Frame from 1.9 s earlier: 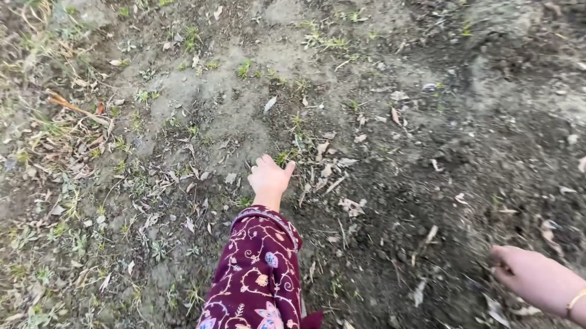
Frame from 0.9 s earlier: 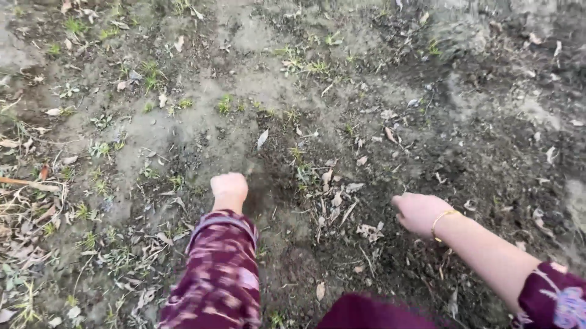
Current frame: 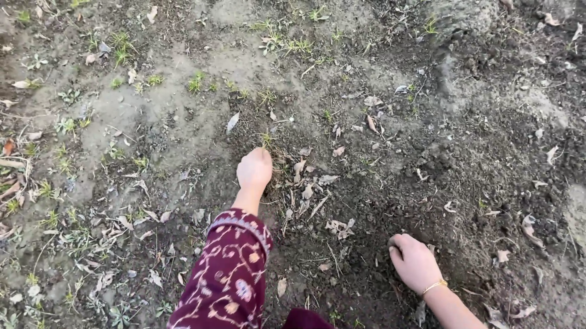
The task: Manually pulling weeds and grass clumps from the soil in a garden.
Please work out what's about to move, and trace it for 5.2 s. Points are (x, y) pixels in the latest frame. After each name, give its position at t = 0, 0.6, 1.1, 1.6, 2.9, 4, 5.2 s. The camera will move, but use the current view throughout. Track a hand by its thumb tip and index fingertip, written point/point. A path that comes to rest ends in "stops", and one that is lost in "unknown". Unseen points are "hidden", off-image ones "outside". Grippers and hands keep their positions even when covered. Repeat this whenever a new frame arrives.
bunch of weeds and grass: (272, 174) (264, 160) (260, 165) (261, 169) (261, 169) (267, 167) (272, 164)
left hand: (263, 152)/(265, 165) (257, 138)/(259, 147) (257, 132)/(258, 145) (214, 163)/(221, 169) (211, 168)/(212, 172) (261, 156)/(259, 170) (264, 152)/(267, 153)

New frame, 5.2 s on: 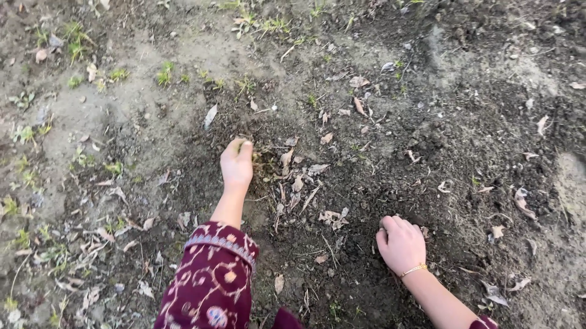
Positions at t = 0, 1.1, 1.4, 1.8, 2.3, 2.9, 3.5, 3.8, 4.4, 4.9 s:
bunch of weeds and grass: (255, 157) (306, 160) (307, 155) (306, 149) (305, 150) (302, 150) (300, 152) (303, 154) (308, 152) (309, 151)
left hand: (248, 143)/(250, 144) (304, 175)/(300, 173) (303, 174)/(300, 172) (303, 172)/(300, 172) (302, 175)/(300, 172) stops
right hand: (383, 229)/(382, 232) (366, 149)/(367, 147) (410, 130)/(409, 130) (381, 104)/(381, 100) (354, 94)/(354, 94) (337, 93)/(330, 93) (315, 101)/(315, 103) (335, 99)/(338, 104) (402, 93)/(408, 85) (413, 64)/(410, 67)

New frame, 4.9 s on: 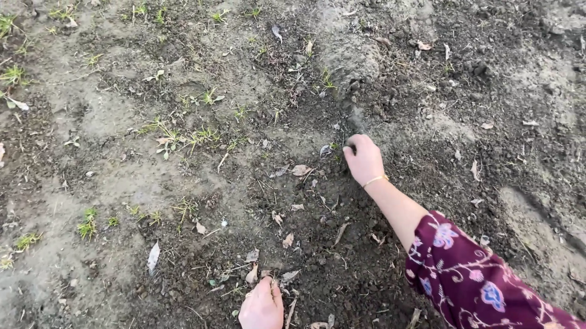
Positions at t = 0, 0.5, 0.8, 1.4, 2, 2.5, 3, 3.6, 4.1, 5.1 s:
bunch of weeds and grass: (273, 283) (273, 285) (273, 284) (275, 282) (277, 282) (279, 284) (284, 282) (286, 278) (290, 274) (291, 274)
left hand: (273, 284)/(269, 278) (274, 285)/(268, 278) (274, 284)/(268, 278) (275, 283)/(271, 279) (278, 287)/(273, 281) (279, 289)/(273, 280) (281, 289)/(276, 282) (281, 284)/(278, 282) (286, 282)/(280, 281) (275, 282)/(278, 287)
right hand: (348, 147)/(346, 149) (343, 140)/(340, 143) (348, 150)/(344, 153) (345, 143)/(347, 153) (288, 161)/(294, 166) (302, 148)/(302, 160) (266, 158)/(270, 158) (266, 197)/(263, 187) (236, 199)/(230, 194) (187, 199)/(189, 199)

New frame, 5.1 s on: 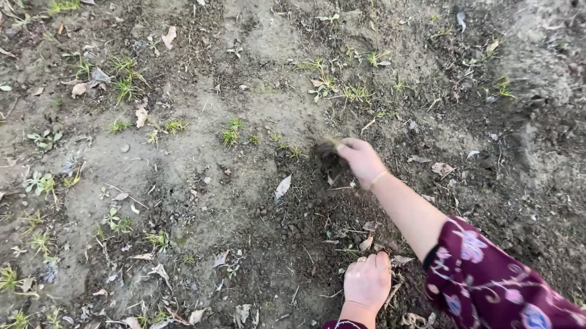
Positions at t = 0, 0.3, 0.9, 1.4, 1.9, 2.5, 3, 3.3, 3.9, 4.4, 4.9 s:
bunch of weeds and grass: (385, 258) (384, 254) (372, 229) outside outside outside outside outside hidden hidden hidden
grass tuft with soil: (330, 151) (400, 167) (516, 223) outside outside outside outside outside hidden hidden hidden
small handful of green weeds: hidden hidden hidden hidden hidden hidden hidden hidden (368, 97) (368, 97) (353, 82)
left hand: (381, 259)/(382, 264) (380, 258)/(381, 261) (390, 230)/(388, 228) outside outside outside outside outside (349, 159)/(335, 159) (309, 120)/(302, 97) (294, 133)/(288, 104)
right hand: (339, 147)/(332, 147) (406, 167)/(403, 166) (522, 229)/(505, 225) outside outside outside outside outside (516, 221)/(511, 222) (386, 156)/(391, 160) (328, 98)/(350, 93)

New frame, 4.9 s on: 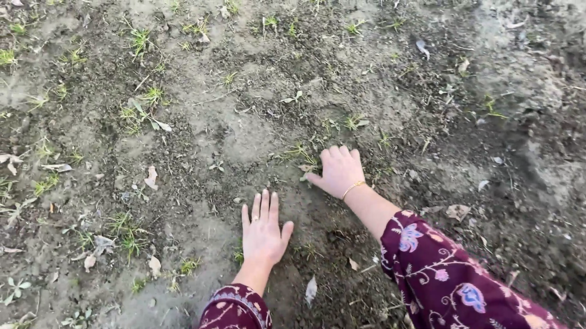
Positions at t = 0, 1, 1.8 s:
small handful of green weeds: (328, 154) (377, 149) (322, 170)
right hand: (310, 175)/(328, 160) (382, 142)/(385, 154) (323, 168)/(324, 165)

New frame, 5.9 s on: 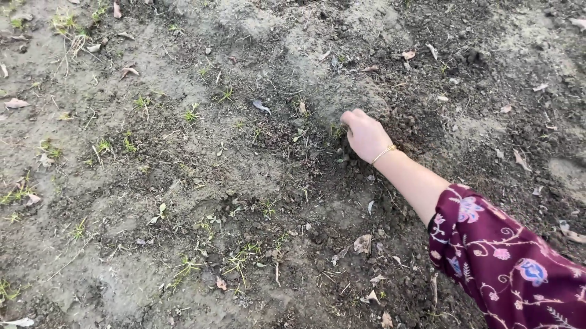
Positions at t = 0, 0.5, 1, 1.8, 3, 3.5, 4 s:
small handful of green weeds: (342, 131) (334, 133) (325, 175) (274, 209) (322, 168) (289, 232) (289, 222)
right hand: (352, 131)/(346, 126) (340, 133)/(341, 132) (318, 180)/(318, 185) (271, 217)/(266, 197) (318, 171)/(324, 172) (287, 238)/(284, 230) (285, 221)/(287, 225)

